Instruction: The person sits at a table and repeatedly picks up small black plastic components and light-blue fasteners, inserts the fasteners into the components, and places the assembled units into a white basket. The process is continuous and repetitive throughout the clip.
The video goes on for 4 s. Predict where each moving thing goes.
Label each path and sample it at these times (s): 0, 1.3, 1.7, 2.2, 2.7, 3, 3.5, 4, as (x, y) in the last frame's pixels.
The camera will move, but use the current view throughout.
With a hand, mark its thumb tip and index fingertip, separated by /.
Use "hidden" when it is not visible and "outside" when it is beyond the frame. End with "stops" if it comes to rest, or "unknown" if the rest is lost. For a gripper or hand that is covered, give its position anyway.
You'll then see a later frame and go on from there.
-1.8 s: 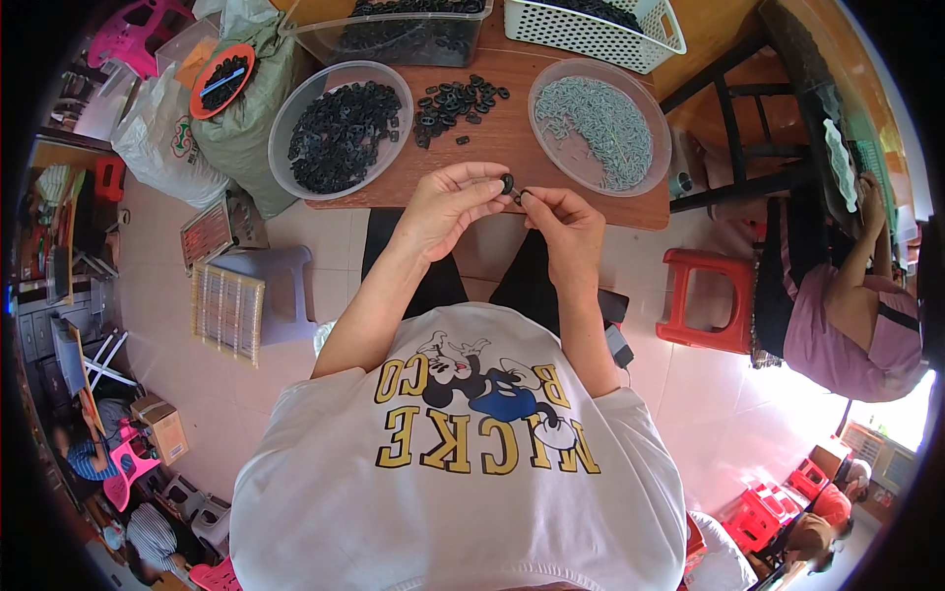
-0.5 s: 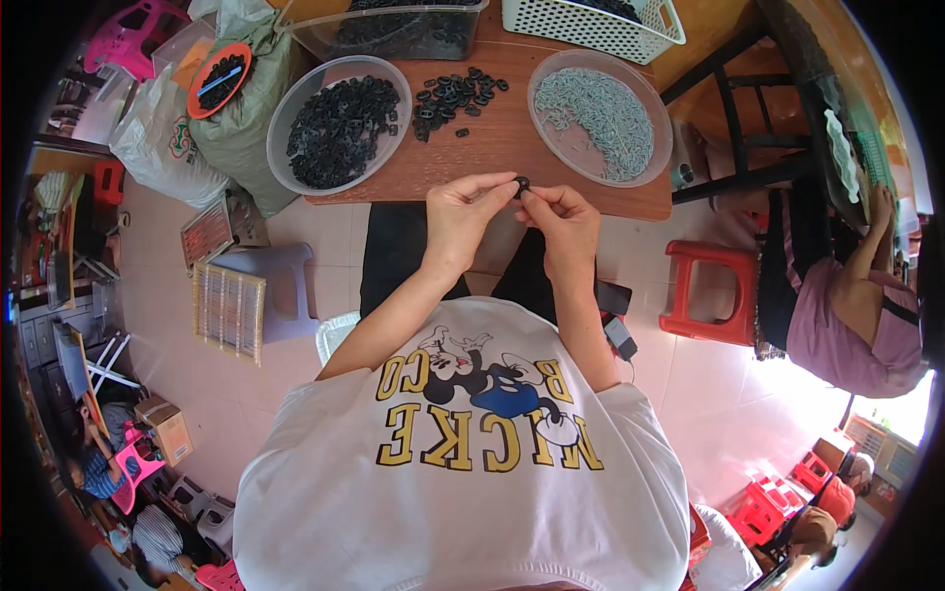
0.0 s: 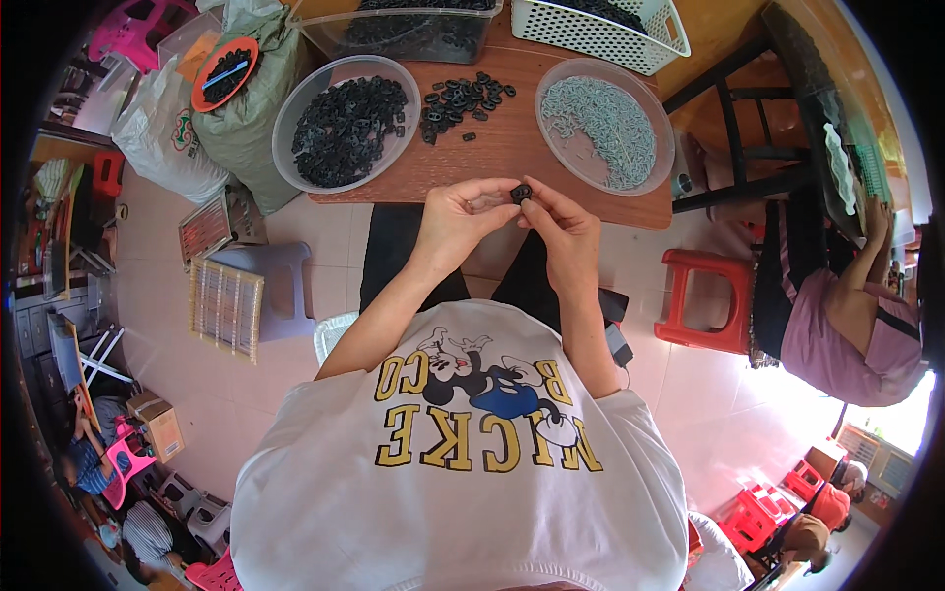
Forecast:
small black plastic clip half: (470, 137) (470, 137) (470, 137) (470, 137) (512, 164) (539, 183) (585, 217) (574, 195)
left hand: (513, 211)/(516, 183) (505, 214)/(510, 191) (510, 194)/(511, 189) outside (484, 118)/(490, 105) (566, 145)/(570, 136) (575, 150)/(578, 143) (525, 183)/(532, 177)
right hand: (527, 205)/(527, 181) (520, 213)/(521, 194) (521, 206)/(526, 183) (497, 165)/(497, 150) (475, 149)/(475, 145) (500, 217)/(502, 215) (576, 221)/(577, 204) (568, 202)/(566, 187)

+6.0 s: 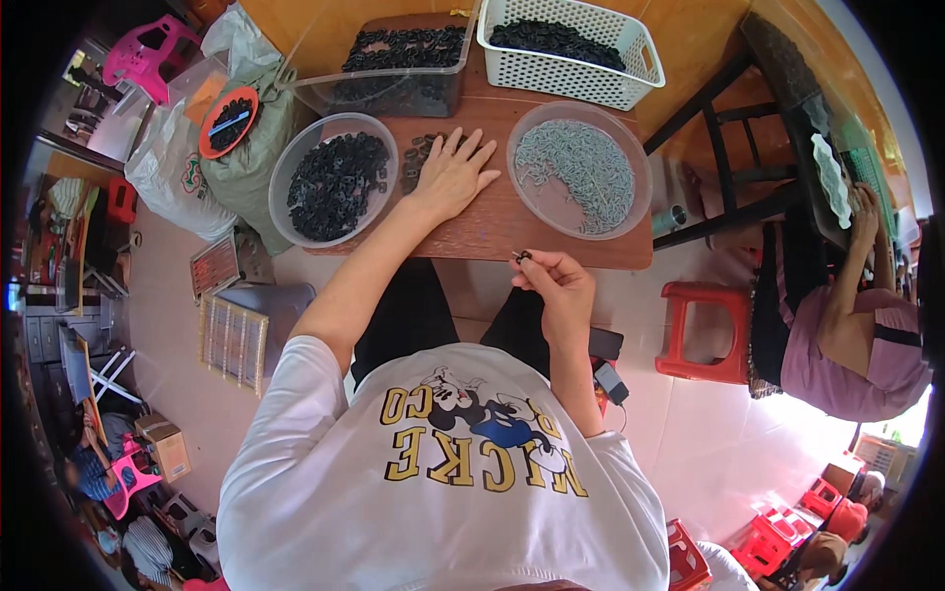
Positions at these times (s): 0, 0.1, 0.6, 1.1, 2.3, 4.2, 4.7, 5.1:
small black plastic clip half: (523, 256) (519, 255) (519, 251) (517, 252) (484, 236) stops
small black plastic clip half: hidden hidden hidden (475, 184) (479, 216) (488, 233) stops
left hand: (492, 171)/(489, 141) (486, 186)/(488, 159) (470, 192)/(478, 172) (472, 191)/(477, 176) (462, 224)/(463, 212) (474, 243)/(478, 228) (480, 255)/(484, 229) (478, 257)/(482, 233)
right hand: (526, 262)/(525, 255) (523, 261)/(522, 255) (524, 257)/(522, 249) (522, 257)/(520, 249) (492, 240)/(492, 235) (491, 250)/(492, 223) stops

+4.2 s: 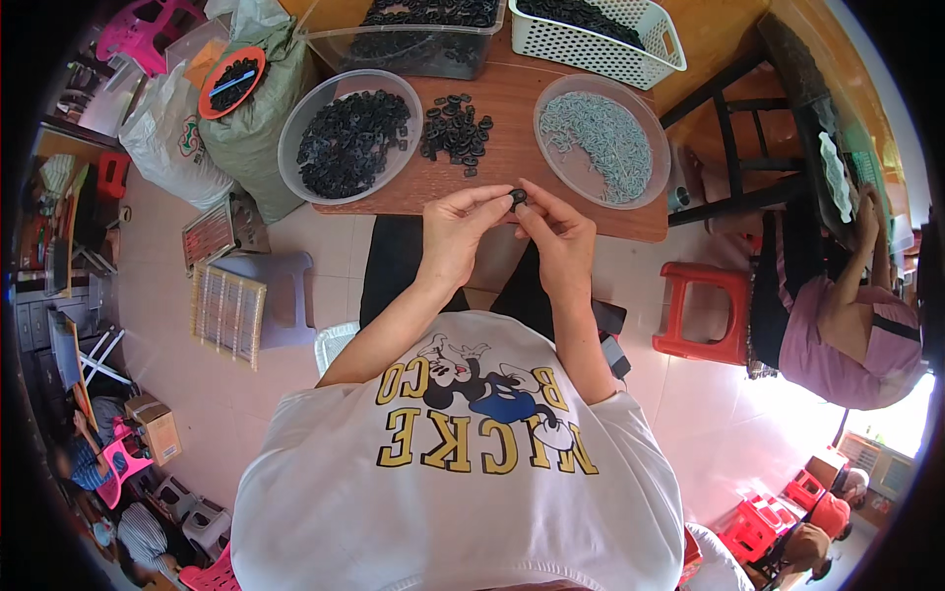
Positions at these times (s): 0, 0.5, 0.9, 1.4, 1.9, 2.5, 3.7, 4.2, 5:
small black plastic clip half: (518, 198) (519, 200) (521, 201) (520, 208) (525, 159) hidden hidden hidden hidden
small black plastic clip half: (518, 194) (518, 197) (520, 200) (520, 206) (526, 157) hidden hidden hidden hidden
small black plastic clip half: (470, 171) (470, 171) (470, 171) (470, 171) (470, 171) (470, 171) (570, 260) (592, 231) (604, 210)
left hand: (505, 202)/(508, 187) (511, 214)/(515, 189) (509, 216)/(514, 193) (506, 217)/(516, 198) (519, 157)/(522, 154) (491, 74)/(494, 54) (580, 167)/(579, 162) (581, 157)/(584, 156) (588, 152)/(591, 154)
right hand: (522, 211)/(523, 183) (524, 214)/(523, 189) (524, 215)/(525, 190) (525, 218)/(525, 197) (525, 215)/(531, 193) (477, 157)/(481, 145) (565, 264)/(564, 255) (589, 234)/(587, 224) (599, 212)/(597, 200)

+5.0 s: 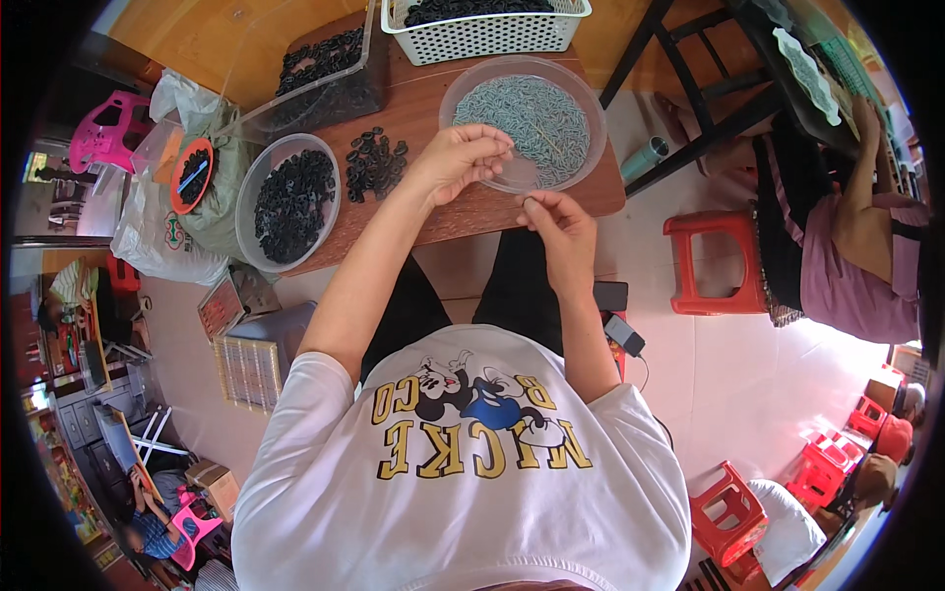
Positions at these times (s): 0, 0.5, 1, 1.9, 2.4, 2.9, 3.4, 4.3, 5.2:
small black plastic clip half: (529, 201) hidden hidden (428, 219) (422, 230) (421, 224) (421, 232) (429, 233) (441, 235)
tiny light-blue fastener: hidden hidden hidden hidden hidden (423, 223) (425, 229) (435, 232) (445, 235)
left hand: (503, 144)/(508, 143) (502, 166)/(508, 164) (452, 173)/(459, 169) (404, 215)/(407, 195) (396, 222)/(399, 203) (408, 228)/(408, 207) (413, 232)/(412, 209) (421, 233)/(418, 203) (397, 194)/(392, 185)
right hand: (530, 204)/(525, 191) (515, 175)/(508, 169) (523, 161)/(525, 158) (447, 216)/(442, 206) (443, 229)/(438, 213) (439, 225)/(437, 210) (440, 232)/(441, 218) (444, 237)/(445, 226) (453, 238)/(455, 229)

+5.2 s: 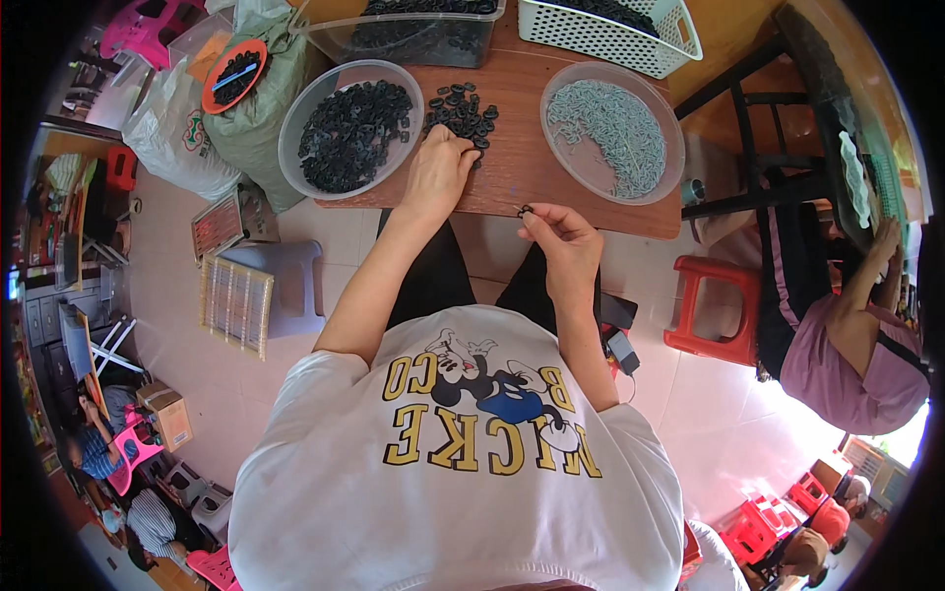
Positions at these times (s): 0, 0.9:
small black plastic clip half: (526, 211) (529, 187)
tiny light-blue fastener: (521, 211) (525, 183)
left hand: (473, 155)/(469, 145) (486, 160)/(496, 151)
right hand: (530, 217)/(531, 209) (537, 192)/(534, 182)

